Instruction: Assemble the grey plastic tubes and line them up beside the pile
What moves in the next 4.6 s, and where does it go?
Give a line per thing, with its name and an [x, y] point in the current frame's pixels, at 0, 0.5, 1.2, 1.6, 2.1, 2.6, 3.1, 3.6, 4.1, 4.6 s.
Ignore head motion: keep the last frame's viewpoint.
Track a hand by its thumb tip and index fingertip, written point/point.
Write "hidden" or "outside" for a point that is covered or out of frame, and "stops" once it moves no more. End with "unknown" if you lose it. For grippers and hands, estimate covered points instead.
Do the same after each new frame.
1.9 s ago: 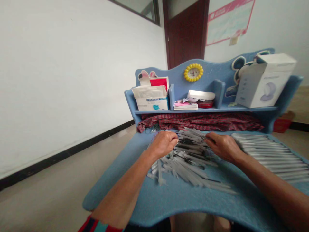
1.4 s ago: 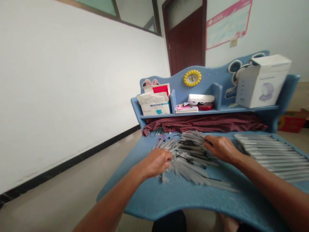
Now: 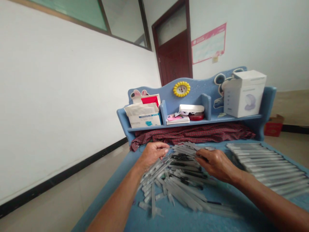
grey plastic pen tube: [194, 153] [189, 158] [191, 151] [193, 152] [189, 153] [188, 152] [238, 139] [237, 140] [232, 145] [232, 145]
right hand: [198, 158]/[197, 160] [197, 161]/[197, 164] [194, 158]/[196, 162] [193, 158]/[197, 162] [191, 160]/[193, 161] [198, 158]/[197, 159] [244, 141]/[242, 140] [241, 144]/[239, 140] [229, 143]/[230, 147] [207, 178]/[208, 178]

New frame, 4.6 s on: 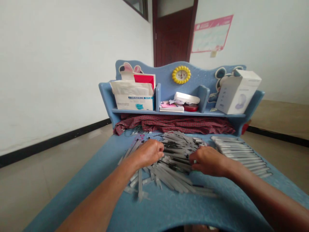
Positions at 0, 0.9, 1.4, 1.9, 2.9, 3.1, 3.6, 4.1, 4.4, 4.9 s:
grey plastic pen tube: hidden hidden hidden [168, 145] [172, 146] [170, 141] [174, 145] [174, 144] [168, 139] [175, 142]
thin black pen refill: hidden hidden [191, 152] [191, 148] [180, 144] [184, 143] hidden hidden hidden hidden
left hand: [162, 155]/[160, 158] [171, 153]/[172, 156] unknown
right hand: [194, 166]/[194, 166] [187, 155]/[190, 155] [194, 160]/[196, 162] [202, 151]/[205, 156] [192, 147]/[192, 149] [191, 149]/[191, 149] [194, 160]/[193, 161] [183, 153]/[180, 156] [178, 152]/[173, 151] [189, 140]/[188, 139]

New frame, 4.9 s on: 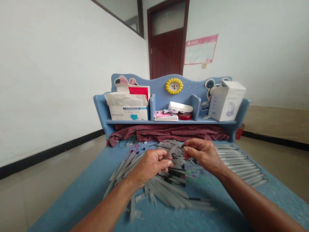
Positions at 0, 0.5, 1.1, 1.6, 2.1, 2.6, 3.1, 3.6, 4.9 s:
grey plastic pen tube: [170, 153] [174, 157] [173, 160] [175, 162] [176, 165] [175, 163] [175, 162] [175, 162] [175, 164]
left hand: [172, 163]/[173, 162] [174, 169]/[175, 169] [172, 170]/[174, 173] [173, 167]/[171, 177] [174, 170]/[171, 178] [173, 168]/[168, 177] stops
right hand: [183, 150]/[182, 149] [183, 153]/[183, 153] [182, 157]/[182, 157] [184, 162]/[184, 163] [184, 165]/[186, 169] [183, 162]/[183, 166] [183, 160]/[185, 169] [182, 160]/[183, 165] [180, 161]/[189, 171]

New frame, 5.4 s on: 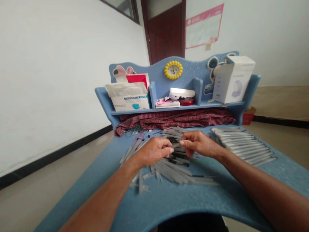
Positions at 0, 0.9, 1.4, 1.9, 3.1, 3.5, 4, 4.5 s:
grey plastic pen tube: [176, 146] [174, 148] [174, 151] [176, 151] [176, 139] [177, 138] [174, 143] [166, 144]
left hand: [173, 151]/[173, 154] [171, 151]/[175, 152] [171, 157]/[173, 157] [154, 161]/[156, 167] [149, 144]/[152, 143] [155, 139]/[156, 138] [156, 142]/[157, 142] [155, 139]/[154, 142]
right hand: [178, 143]/[185, 149] [177, 143]/[187, 152] [177, 155]/[178, 154] [181, 151]/[182, 155] [184, 143]/[187, 146] [185, 143]/[188, 145] [183, 146]/[187, 149] [176, 149]/[178, 156]

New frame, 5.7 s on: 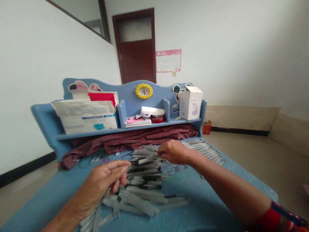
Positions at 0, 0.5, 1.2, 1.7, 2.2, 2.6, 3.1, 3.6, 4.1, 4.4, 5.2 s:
grey plastic pen tube: hidden [190, 143] [186, 151] [186, 151] hidden hidden hidden hidden hidden hidden hidden
grey plastic pen tube: hidden hidden hidden hidden hidden hidden hidden [133, 189] [135, 182] [131, 171] [132, 172]
long translucent grey tube: hidden hidden hidden hidden hidden hidden [131, 221] outside outside outside outside
left hand: [128, 169]/[131, 168] [130, 174]/[130, 174] [117, 187]/[118, 190] [119, 208]/[124, 204] [121, 219]/[125, 218] [115, 216]/[116, 220] [113, 211]/[115, 213] [123, 202]/[122, 206] [125, 195]/[126, 197] [124, 185]/[125, 185] [124, 185]/[125, 185]

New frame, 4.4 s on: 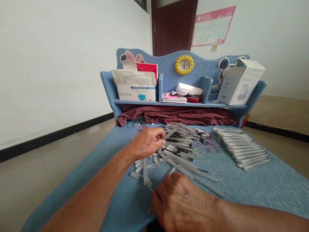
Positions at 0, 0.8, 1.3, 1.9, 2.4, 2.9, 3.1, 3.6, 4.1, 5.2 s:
grey plastic pen tube: [169, 134] [170, 135] [169, 135] [167, 133] [168, 137] [170, 140] [172, 139] [165, 125] [161, 125] [163, 125]
long translucent grey tube: [163, 187] [156, 188] stops
thin black pen refill: hidden hidden [184, 148] [200, 137] [195, 138] [188, 135] [181, 135] hidden hidden hidden
right hand: [161, 208]/[164, 208] [193, 157]/[194, 160] [193, 151]/[193, 155] [215, 139]/[219, 145] [215, 138]/[217, 142] [213, 132]/[212, 136] [199, 132]/[197, 137] [175, 151]/[179, 155] [161, 161]/[163, 160] [195, 158]/[192, 158]

